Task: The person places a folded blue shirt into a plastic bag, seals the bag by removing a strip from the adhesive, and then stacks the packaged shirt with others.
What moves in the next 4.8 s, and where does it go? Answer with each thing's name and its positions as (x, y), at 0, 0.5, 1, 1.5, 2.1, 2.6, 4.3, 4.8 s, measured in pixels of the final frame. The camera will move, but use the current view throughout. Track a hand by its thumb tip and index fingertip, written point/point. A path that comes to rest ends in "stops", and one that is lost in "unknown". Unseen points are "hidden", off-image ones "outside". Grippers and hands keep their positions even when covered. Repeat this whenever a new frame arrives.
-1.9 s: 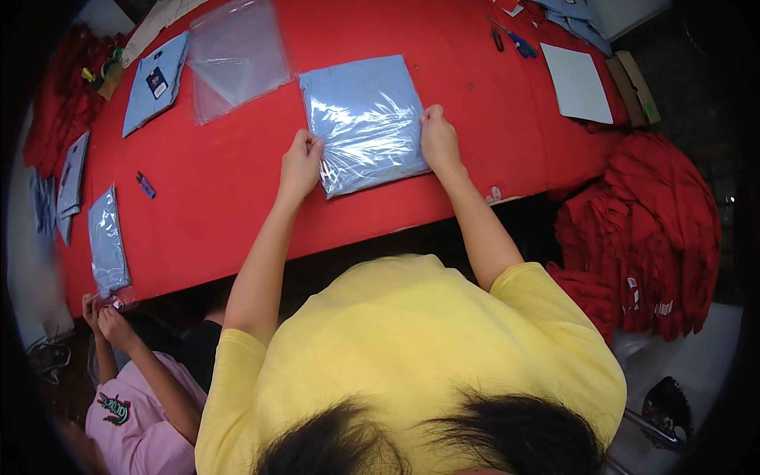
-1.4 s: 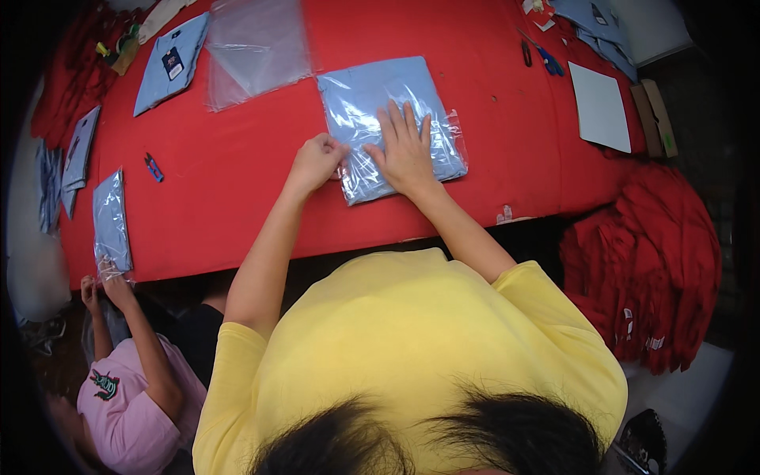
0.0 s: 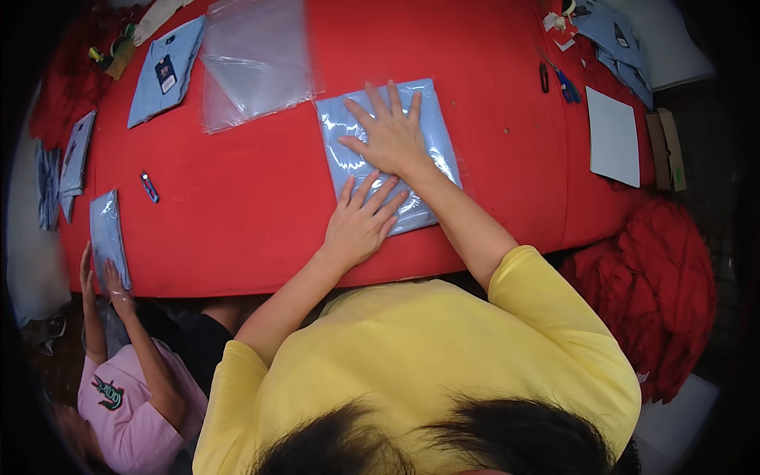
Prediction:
blue shirt packed in clear bag: (389, 157) (387, 160) (383, 157) (365, 206) (366, 187) (372, 185) (371, 176) (376, 171)
left hand: (393, 218)/(405, 193) (394, 218)/(404, 188) (393, 211)/(392, 175) (369, 259)/(366, 231) outside outside outside unknown
right hand: (344, 139)/(351, 100) (386, 129)/(384, 99) (414, 177)/(439, 151) (403, 189)/(423, 158) (399, 181)/(422, 154) (400, 179)/(424, 151) (400, 168)/(421, 141) (404, 170)/(424, 142)

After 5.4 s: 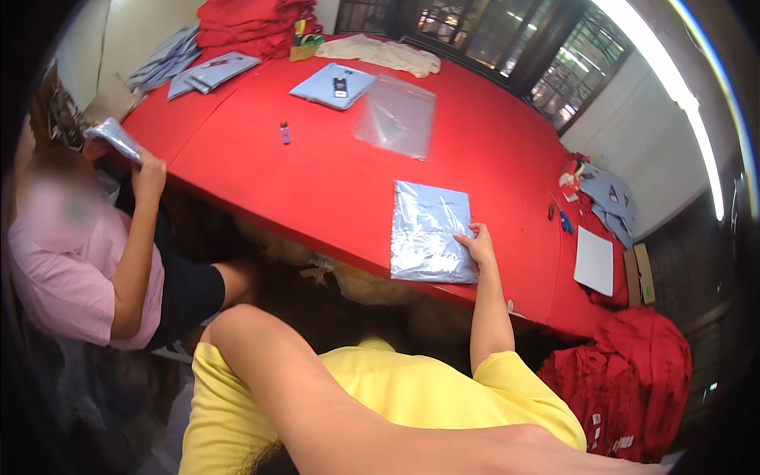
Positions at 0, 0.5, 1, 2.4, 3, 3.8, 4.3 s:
blue shirt packed in clear bag: (432, 233) (430, 234) (431, 236) (432, 230) (436, 230) (410, 209) (342, 101)
right hand: (457, 239)/(472, 228) (447, 235)/(465, 224) (451, 239)/(469, 228) (444, 252)/(457, 241) (474, 233)/(475, 220) (437, 242)/(442, 223) (371, 128)/(386, 109)

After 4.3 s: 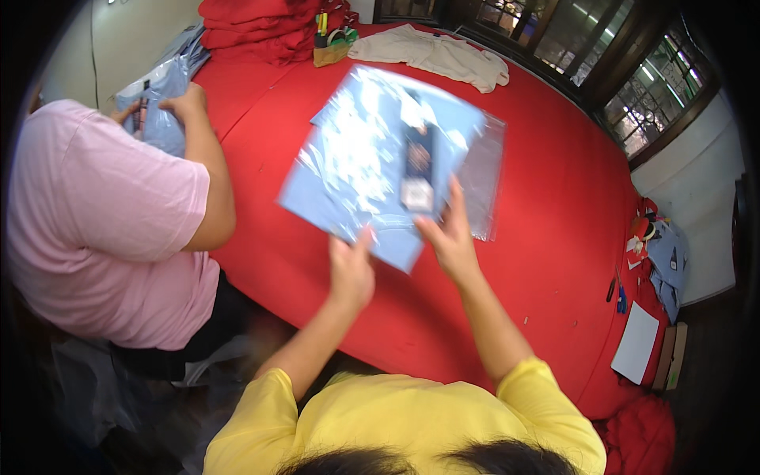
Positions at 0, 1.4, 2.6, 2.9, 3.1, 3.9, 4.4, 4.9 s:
blue shirt packed in clear bag: (380, 160) (257, 91) stops
folded blue shirt with tag: (318, 118) (417, 298) stops
stack of clear plastic bags: (481, 178) (481, 178) (491, 203) (480, 183) (484, 178) (488, 179) (486, 173) (513, 183)
torn clear plastic bag: hidden hidden (526, 123) (568, 137) (574, 143) (607, 138) (524, 210) (533, 238)
left hand: (368, 229)/(347, 203) (391, 227)/(386, 209) (452, 122)/(452, 126) (436, 109)/(437, 116) (442, 103)/(441, 111) (454, 101)/(456, 106) (457, 98)/(456, 106) (490, 118)/(493, 127)
right hand: (421, 218)/(444, 177) (506, 309)/(504, 295) (564, 110)/(559, 109) (605, 144)/(602, 144) (605, 157)/(602, 154) (649, 149)/(644, 140) (549, 230)/(536, 227) (552, 153)/(554, 160)

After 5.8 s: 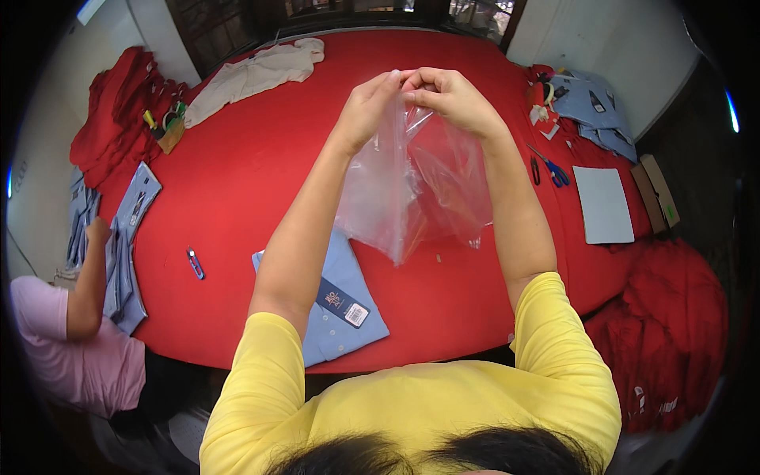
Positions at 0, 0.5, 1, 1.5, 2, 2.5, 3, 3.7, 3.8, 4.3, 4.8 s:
stack of clear plastic bags: (372, 184) (353, 165) (327, 159) (318, 131) (288, 147) (313, 163) (332, 168) (339, 166) (332, 170) (264, 170) (244, 161)
torn clear plastic bag: (445, 178) (433, 175) (480, 238) (521, 248) (474, 235) stops
clear plastic bag: hidden hidden hidden hidden hidden hidden (290, 106) (288, 60) (320, 50) (410, 34) (354, 163)
left hand: (395, 75)/(409, 78) (307, 57)/(326, 78) (228, 66)/(250, 85) (225, 26)/(248, 41) (177, 42)/(192, 55) (202, 185)/(206, 188) (268, 163)/(243, 167) (266, 136)/(269, 139) (259, 141)/(263, 140) (183, 151)/(180, 156) (294, 127)/(319, 130)
right hand: (406, 95)/(403, 96) (450, 145)/(452, 142) (521, 259)/(519, 254) (519, 181)/(529, 181) (404, 145)/(390, 147) (333, 169)/(337, 165) (318, 65)/(363, 37) outside outside outside (359, 233)/(345, 232)

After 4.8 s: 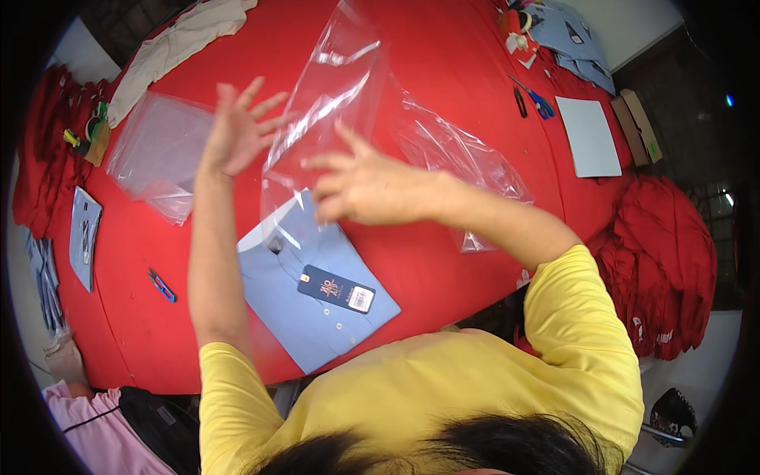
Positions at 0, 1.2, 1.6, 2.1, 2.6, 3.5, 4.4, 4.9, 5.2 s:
torn clear plastic bag: (465, 166) (626, 179) (723, 169) (655, 160) hidden hidden hidden hidden hidden
clear plastic bag: (323, 119) (292, 194) (268, 187) (230, 261) (304, 175) (414, 342) (427, 400) (390, 374) (359, 361)
left hand: (235, 88)/(266, 85) (230, 217)/(228, 195) (190, 230)/(195, 219) (195, 268)/(188, 257) (233, 253)/(216, 232) (428, 349)/(400, 321) (390, 409)/(390, 395) (328, 382)/(331, 378) (289, 363)/(294, 362)
right hand: (344, 206)/(328, 208) (642, 189)/(642, 181) unknown

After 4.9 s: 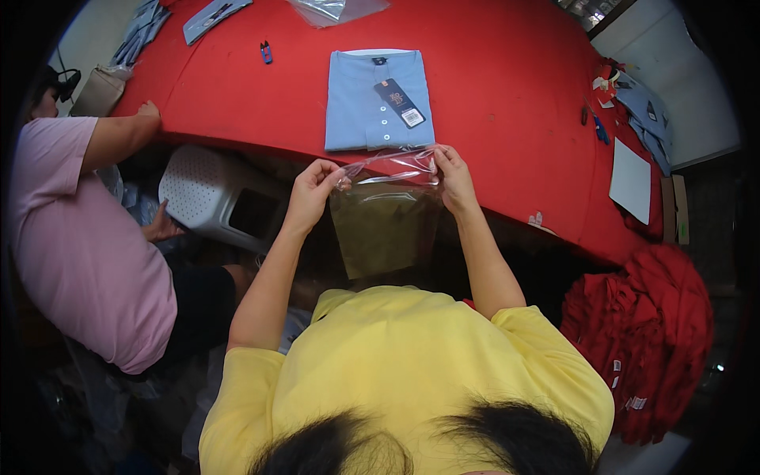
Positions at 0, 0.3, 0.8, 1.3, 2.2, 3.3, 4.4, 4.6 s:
folded blue shirt with tag: (379, 101) (379, 101) (379, 101) (379, 101) (379, 101) (360, 111) (443, 72) (441, 79)
clear plastic bag: (386, 211) (368, 186) (379, 163) (383, 145) (374, 119) (371, 126) (443, 90) (439, 95)
left hand: (336, 169)/(339, 172) (317, 141)/(316, 154) (339, 128)/(334, 115) (335, 123)/(339, 110) (342, 54)/(339, 53) (412, 166)/(415, 154) (402, 109)/(408, 104) (396, 114)/(403, 110)
right hand: (436, 151)/(428, 150) (419, 153)/(415, 147) (439, 145)/(440, 142) (432, 111)/(434, 109) (422, 55)/(423, 58) (404, 149)/(395, 146) (442, 54)/(451, 43) (419, 55)/(436, 39)

